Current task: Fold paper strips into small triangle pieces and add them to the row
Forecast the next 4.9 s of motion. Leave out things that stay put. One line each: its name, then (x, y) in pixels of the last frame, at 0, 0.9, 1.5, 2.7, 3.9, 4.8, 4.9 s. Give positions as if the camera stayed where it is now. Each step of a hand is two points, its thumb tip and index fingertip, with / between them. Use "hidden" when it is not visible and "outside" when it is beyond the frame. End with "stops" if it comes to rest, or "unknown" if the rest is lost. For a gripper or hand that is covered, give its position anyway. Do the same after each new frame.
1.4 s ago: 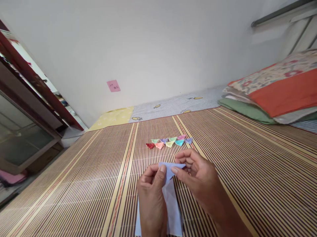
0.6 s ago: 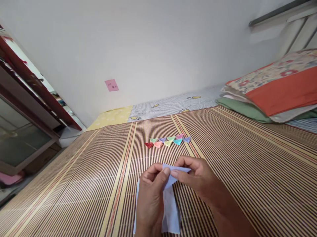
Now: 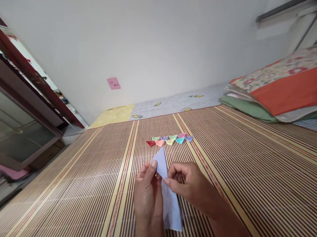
lavender folded paper: (161, 164) (172, 165) (170, 164) (174, 172) (177, 180) (177, 179) (180, 175)
left hand: (158, 161)/(154, 164) (170, 164)/(166, 165) (168, 164)/(163, 163) (170, 162)/(173, 160) (177, 167)/(175, 175) (186, 176)/(179, 186) (187, 178)/(182, 186)
right hand: (166, 180)/(172, 186) (177, 167)/(177, 170) (177, 165)/(176, 171) (184, 162)/(170, 156) (176, 166)/(174, 170) (177, 164)/(180, 174) (179, 162)/(181, 171)

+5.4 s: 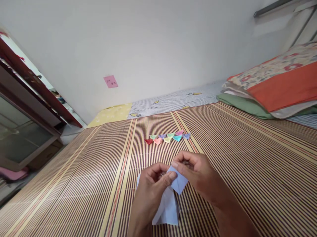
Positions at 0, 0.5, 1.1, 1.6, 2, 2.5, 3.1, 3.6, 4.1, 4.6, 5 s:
lavender folded paper: (178, 180) (167, 171) (163, 167) (165, 169) (171, 173) (168, 163) (167, 166) (167, 169) (166, 168) (166, 169) (165, 171)
left hand: (177, 173)/(174, 176) (165, 162)/(164, 171) (158, 160)/(156, 164) (163, 160)/(160, 166) (166, 159)/(165, 158) (166, 168)/(167, 161) (165, 166)/(167, 165) (163, 162)/(163, 170) (163, 162)/(162, 157) (163, 162)/(165, 156) (162, 161)/(164, 161)
right hand: (173, 162)/(176, 171) (170, 164)/(177, 175) (165, 170)/(179, 179) (167, 171)/(182, 180) (166, 163)/(174, 171) (174, 155)/(171, 154) (174, 161)/(173, 167) (171, 160)/(174, 171) (171, 159)/(173, 168) (170, 159)/(169, 159) (167, 160)/(164, 161)

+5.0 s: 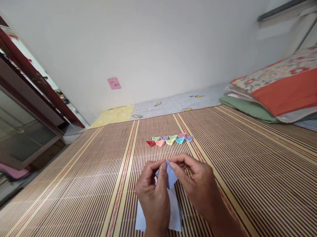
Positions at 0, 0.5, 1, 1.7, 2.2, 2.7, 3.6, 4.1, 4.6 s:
lavender folded paper: (169, 174) (176, 173) (178, 176) (175, 177) (174, 160) (178, 165) (169, 164) (168, 161) (166, 162)
left hand: (166, 163)/(167, 163) (177, 171)/(173, 169) (179, 172)/(177, 182) (170, 169)/(168, 179) (168, 164)/(168, 175) (176, 167)/(173, 172) (167, 166)/(168, 169) (162, 165)/(166, 163) (161, 165)/(162, 165)
right hand: (171, 163)/(168, 164) (177, 161)/(179, 170) (177, 165)/(180, 174) (174, 169)/(181, 182) (174, 166)/(173, 172) (177, 166)/(187, 178) (176, 165)/(173, 165) (175, 163)/(175, 171) (174, 165)/(175, 167)

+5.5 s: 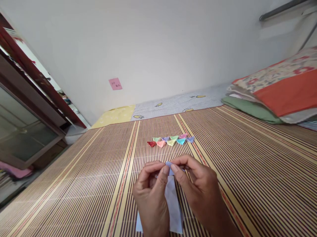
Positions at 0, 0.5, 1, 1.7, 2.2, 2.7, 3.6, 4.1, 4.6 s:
lavender folded paper: (169, 168) (172, 171) (176, 170) (170, 167) (170, 173) (169, 169) (178, 171) (170, 169) (171, 169)
left hand: (167, 167)/(164, 167) (172, 166)/(165, 162) (177, 169)/(176, 177) (169, 168)/(167, 172) (167, 167)/(167, 175) (166, 165)/(163, 170) (172, 164)/(176, 170) (172, 166)/(168, 163) (167, 164)/(168, 164)
right hand: (173, 165)/(171, 171) (175, 164)/(172, 170) (178, 159)/(178, 168) (169, 169)/(171, 174) (173, 167)/(177, 180) (174, 167)/(175, 171) (181, 167)/(169, 167) (180, 165)/(164, 163) (175, 163)/(177, 173)

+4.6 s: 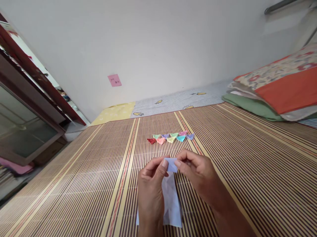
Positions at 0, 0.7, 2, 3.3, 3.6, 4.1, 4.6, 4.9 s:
left hand: (168, 160)/(168, 160) (165, 159)/(165, 165) (169, 167)/(167, 163) (168, 161)/(169, 168) (168, 162)/(170, 169) (172, 165)/(171, 174) (170, 162)/(166, 163) (175, 165)/(172, 167)
right hand: (175, 159)/(177, 169) (171, 167)/(177, 176) (175, 168)/(174, 163) (173, 161)/(176, 162) (174, 161)/(178, 171) (173, 164)/(180, 175) (170, 167)/(177, 169) (176, 164)/(181, 172)

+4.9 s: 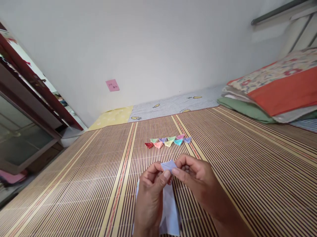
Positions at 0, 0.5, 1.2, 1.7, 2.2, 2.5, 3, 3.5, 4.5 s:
left hand: (171, 170)/(169, 172) (171, 171)/(168, 172) (169, 170)/(167, 169) (166, 171)/(166, 168) (164, 168)/(163, 168) (165, 167)/(161, 170) (166, 167)/(160, 164) (164, 167)/(163, 171) (170, 170)/(166, 172)
right hand: (172, 169)/(177, 177) (172, 168)/(176, 178) (172, 170)/(170, 177) (174, 167)/(165, 170) (171, 165)/(170, 171) (170, 165)/(171, 170) (171, 166)/(171, 166) (166, 167)/(165, 177) (169, 165)/(170, 176)

